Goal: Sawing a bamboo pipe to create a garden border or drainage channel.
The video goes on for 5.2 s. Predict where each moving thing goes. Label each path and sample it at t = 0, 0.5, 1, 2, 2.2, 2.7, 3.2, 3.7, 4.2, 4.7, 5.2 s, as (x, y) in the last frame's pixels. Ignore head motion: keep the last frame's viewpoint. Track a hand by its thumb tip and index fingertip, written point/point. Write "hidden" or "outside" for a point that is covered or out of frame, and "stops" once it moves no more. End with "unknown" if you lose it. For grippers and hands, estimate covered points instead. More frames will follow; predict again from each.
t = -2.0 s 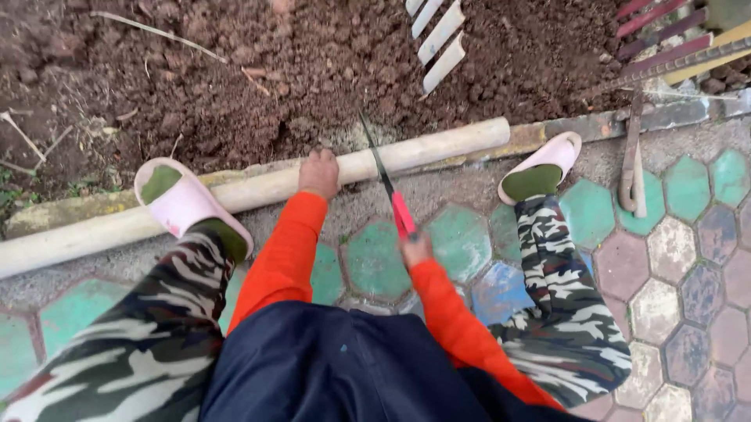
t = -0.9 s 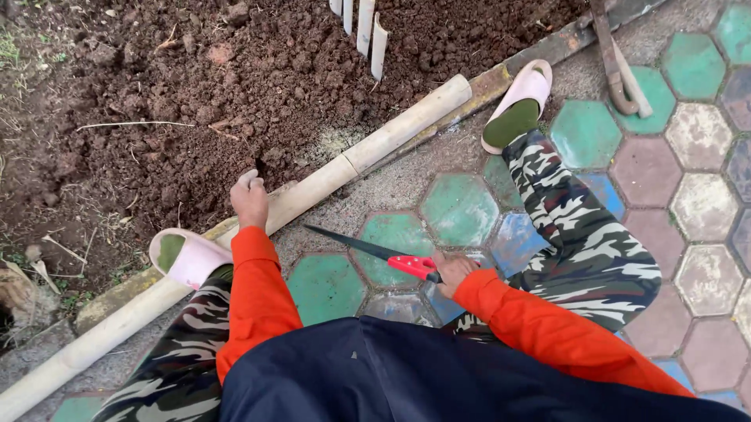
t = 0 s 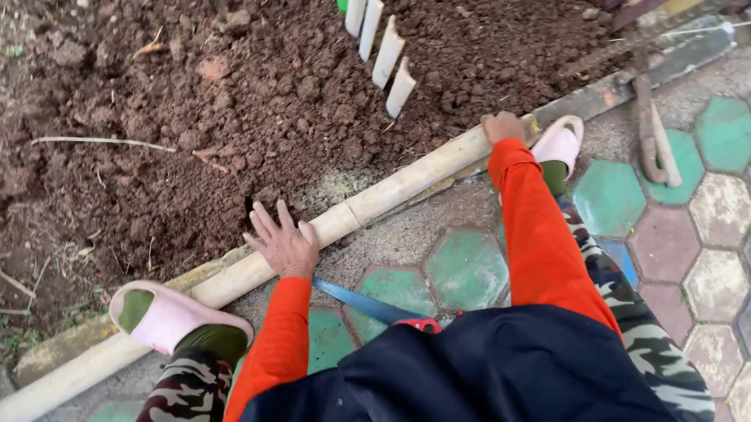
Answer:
left hand: (303, 223)/(277, 201) (303, 226)/(284, 206) (305, 229)/(289, 210) (308, 207)/(297, 218) (330, 223)/(302, 227) (336, 234)/(316, 239) (317, 223)/(305, 223) (346, 234)/(306, 201) (349, 240)/(310, 208) (327, 246)/(296, 208) (318, 248)/(295, 208)
right hand: (484, 118)/(496, 124) (486, 115)/(499, 125) (485, 121)/(503, 129) (488, 85)/(488, 90) (490, 93)/(489, 95) (491, 102)/(484, 95) (489, 107)/(483, 106) (485, 107)/(484, 112) (484, 109)/(488, 109) (362, 223)/(340, 214) (365, 223)/(357, 221)

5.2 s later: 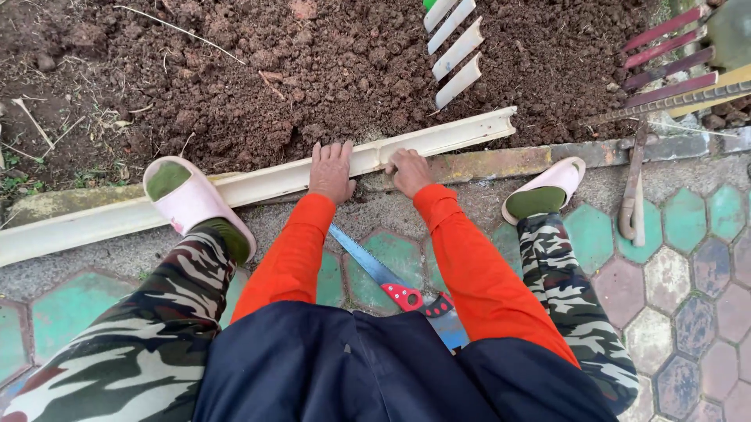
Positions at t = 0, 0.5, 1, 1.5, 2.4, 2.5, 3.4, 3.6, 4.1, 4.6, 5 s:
hand saw with red handle: (380, 273) (382, 274) (381, 272) (376, 268) (401, 199) (399, 201) (412, 216) (411, 220) (401, 219) (405, 229) (407, 229)
long split bamboo pipe: (270, 183) (273, 185) (251, 193) (259, 189) (267, 189) (269, 187) (270, 194) (268, 200) (267, 200) (272, 199) (275, 197)
left hand: (352, 184)/(347, 141) (334, 176)/(337, 145) (298, 188)/(291, 179) (264, 204)/(259, 198) (328, 194)/(315, 151) (318, 178)/(316, 150) (330, 202)/(320, 168) (333, 206)/(321, 172) (351, 200)/(323, 156) (352, 201)/(325, 172) (340, 198)/(323, 176)
right hand: (397, 178)/(391, 173) (409, 304)/(413, 286) (421, 327)/(407, 286) (428, 327)/(416, 297) (416, 266)/(418, 252) (412, 269)/(416, 251) (422, 284)/(430, 270) (421, 289)/(426, 278) (408, 284)/(420, 272) (410, 287)/(417, 276) (415, 290)/(422, 281)

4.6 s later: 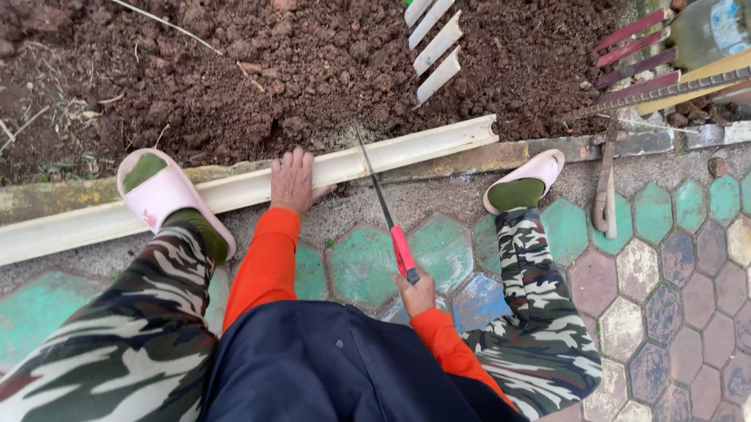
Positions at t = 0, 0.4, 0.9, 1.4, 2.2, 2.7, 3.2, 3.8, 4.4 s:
hand saw with red handle: (390, 219) (391, 218) (397, 220) (391, 207) (372, 167) (375, 174) (368, 158) (380, 178) (384, 210)
left hand: (335, 191)/(308, 161) (323, 188)/(306, 165) (327, 187)/(307, 160) (328, 186)/(308, 162) (327, 186)/(308, 162) stops
right hand: (395, 276)/(401, 265) (400, 278)/(407, 269) (409, 281)/(416, 277) (401, 265)/(405, 256) (386, 225)/(393, 225) (389, 232)/(399, 235) (376, 217)/(383, 218) (390, 241)/(397, 241) (391, 267)/(397, 255)

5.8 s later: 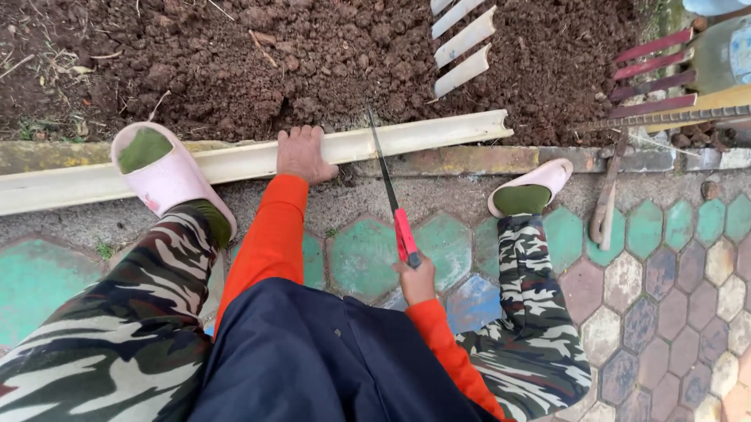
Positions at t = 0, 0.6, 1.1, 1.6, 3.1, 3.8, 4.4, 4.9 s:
hand saw with red handle: (393, 200) (384, 167) (382, 162) (385, 171) (389, 207) (387, 188) (390, 203) (392, 214)
right hand: (397, 263)/(404, 265) (395, 230)/(398, 229) (390, 227)/(395, 227) (387, 234)/(393, 235) (389, 273)/(394, 269) (389, 253)/(396, 251) (389, 261)/(398, 256) (394, 279)/(402, 277)

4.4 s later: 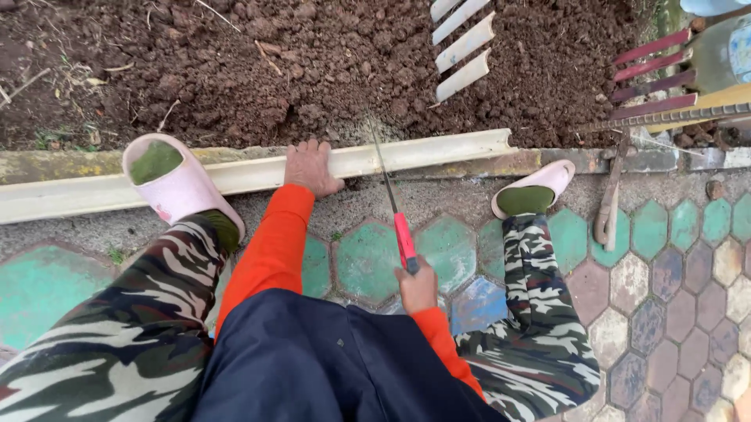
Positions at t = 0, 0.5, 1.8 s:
right hand: (395, 262)/(404, 258) (400, 281)/(408, 278) (401, 282)/(405, 269)

